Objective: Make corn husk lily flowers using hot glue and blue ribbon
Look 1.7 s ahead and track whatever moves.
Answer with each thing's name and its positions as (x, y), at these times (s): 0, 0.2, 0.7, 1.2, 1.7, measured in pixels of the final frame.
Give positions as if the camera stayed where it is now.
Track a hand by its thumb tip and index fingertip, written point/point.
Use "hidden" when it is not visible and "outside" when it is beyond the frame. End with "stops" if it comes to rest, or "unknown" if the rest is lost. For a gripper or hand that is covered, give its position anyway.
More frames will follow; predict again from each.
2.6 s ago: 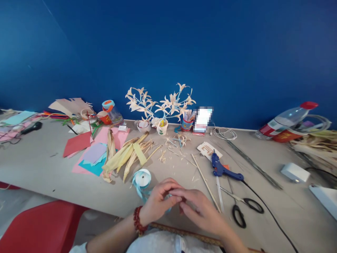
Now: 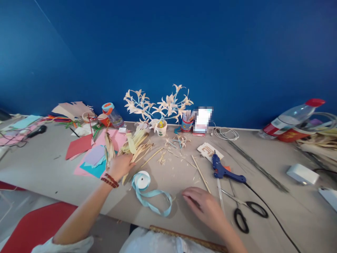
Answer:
bunch of pale yellow-green corn husks: (135, 145) (133, 147) (132, 146) (133, 152) (133, 152)
narrow corn husk strip: hidden hidden (145, 158) (151, 158) (187, 186)
left hand: (135, 162)/(130, 163) (128, 160)/(124, 164) (133, 158)/(135, 155) (147, 166)/(146, 169) (181, 189)/(179, 196)
right hand: (187, 196)/(181, 198) (185, 197)/(179, 198) (182, 199)/(176, 201) (184, 200)/(178, 203) (184, 185)/(186, 193)

